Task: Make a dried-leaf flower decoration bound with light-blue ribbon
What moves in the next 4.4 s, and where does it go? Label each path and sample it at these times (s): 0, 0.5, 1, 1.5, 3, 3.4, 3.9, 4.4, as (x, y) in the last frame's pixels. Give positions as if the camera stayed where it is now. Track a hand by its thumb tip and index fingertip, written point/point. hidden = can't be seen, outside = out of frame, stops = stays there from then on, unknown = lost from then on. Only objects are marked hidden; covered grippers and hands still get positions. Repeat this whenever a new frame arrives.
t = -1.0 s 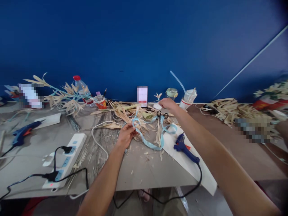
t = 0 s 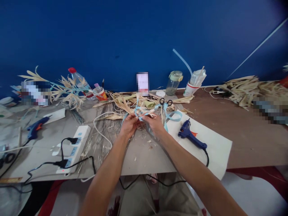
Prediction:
light-blue ribbon: (166, 125) (166, 126) (166, 126) (166, 126) (165, 125) (166, 124) (165, 125) (156, 138)
small dried-leaf flower: (145, 113) (149, 115) (150, 118) (149, 119) (150, 118) (151, 118) (149, 123) (157, 106)
right hand: (143, 117)/(143, 117) (144, 118)/(144, 118) (142, 119)/(141, 121) (141, 122)/(142, 125) (141, 122)/(143, 125) (142, 122)/(144, 125) (140, 123)/(144, 126) (158, 105)/(154, 104)

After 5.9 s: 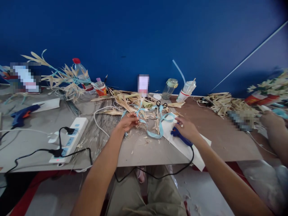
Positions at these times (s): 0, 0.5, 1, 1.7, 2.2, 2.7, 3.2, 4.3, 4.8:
dark blue hot glue gun: (180, 135) (180, 133) (198, 127) (157, 126) (155, 126) (155, 127) (155, 127) (184, 134) (184, 138)
right hand: (175, 123)/(174, 119) (180, 139)/(182, 132) (194, 131)/(193, 127) (156, 132)/(152, 130) (154, 131)/(152, 132) (153, 133)/(152, 134) (154, 132)/(154, 134) (182, 140)/(184, 136) (161, 121)/(157, 123)

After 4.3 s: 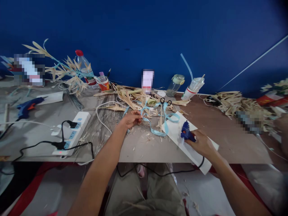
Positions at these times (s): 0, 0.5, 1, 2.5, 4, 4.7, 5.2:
light-blue ribbon: (158, 133) (157, 132) (165, 123) (167, 115) (166, 122) (167, 116) (151, 128)
left hand: (144, 117)/(139, 115) (144, 117)/(139, 115) (143, 116)/(138, 114) (147, 111)/(149, 112) (146, 110)/(144, 113) (148, 112)/(150, 109) (148, 112)/(147, 109)
right hand: (185, 138)/(187, 135) (164, 119)/(160, 120) (144, 118)/(145, 121) (148, 117)/(148, 117) (146, 117)/(145, 118) (147, 116)/(149, 118) (148, 117)/(153, 119)

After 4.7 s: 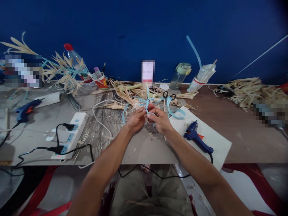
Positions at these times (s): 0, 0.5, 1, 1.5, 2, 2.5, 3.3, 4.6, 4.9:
dried-leaf flower stem wrapped in blue ribbon: (146, 105) (147, 105) (146, 107) (145, 106) (143, 106) stops
light-blue ribbon: (170, 114) (152, 128) (152, 129) (153, 127) (168, 117) (168, 117) (167, 120) (156, 133) (155, 129)
left hand: (148, 110)/(151, 107) (149, 111)/(147, 107) (145, 106)/(147, 111) (145, 107)/(146, 111) (148, 108)/(144, 111) (146, 105)/(143, 111) (148, 108)/(141, 113) (144, 114)/(142, 110) (145, 112)/(146, 106)

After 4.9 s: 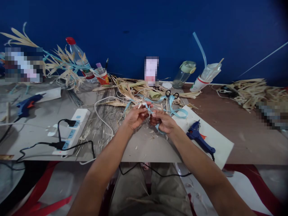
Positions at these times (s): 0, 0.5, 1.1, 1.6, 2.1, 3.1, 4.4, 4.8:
light-blue ribbon: (158, 128) (161, 131) (171, 115) (163, 131) (157, 126) (171, 115) stops
left hand: (148, 110)/(149, 104) (150, 105)/(148, 105) (149, 106)/(144, 98) (153, 110)/(151, 109) (153, 109)/(148, 110) (154, 109)/(147, 111) (152, 108)/(151, 104) (152, 108)/(150, 104)
right hand: (152, 115)/(157, 117) (150, 114)/(154, 115) (149, 114)/(151, 116) (153, 110)/(156, 112) (149, 114)/(153, 116) (148, 115)/(152, 117) (149, 113)/(153, 116) (150, 114)/(154, 115)

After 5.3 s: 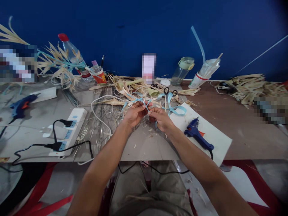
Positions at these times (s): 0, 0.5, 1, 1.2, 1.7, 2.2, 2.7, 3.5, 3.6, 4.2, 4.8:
dried-leaf flower stem wrapped in blue ribbon: (144, 101) (143, 102) (142, 101) (143, 102) (143, 102) (144, 104) (147, 106) stops
light-blue ribbon: (157, 125) (156, 125) (156, 125) (155, 125) (157, 125) (158, 122) (159, 131) stops
left hand: (149, 106)/(146, 104) (147, 107)/(144, 105) (147, 107)/(145, 105) (147, 107)/(145, 104) (146, 107)/(144, 105) (148, 107)/(145, 105) (152, 113)/(149, 111) (152, 112)/(148, 110) (152, 112)/(148, 110) (153, 113)/(150, 111) (152, 111)/(147, 109)
right hand: (147, 112)/(151, 114) (147, 113)/(151, 115) (147, 113)/(151, 115) (147, 113)/(150, 115) (146, 113)/(150, 115) (150, 110)/(149, 111) (152, 110)/(152, 108) (153, 109)/(154, 109) (153, 109)/(154, 109) (152, 110)/(153, 110) (151, 108)/(153, 109)

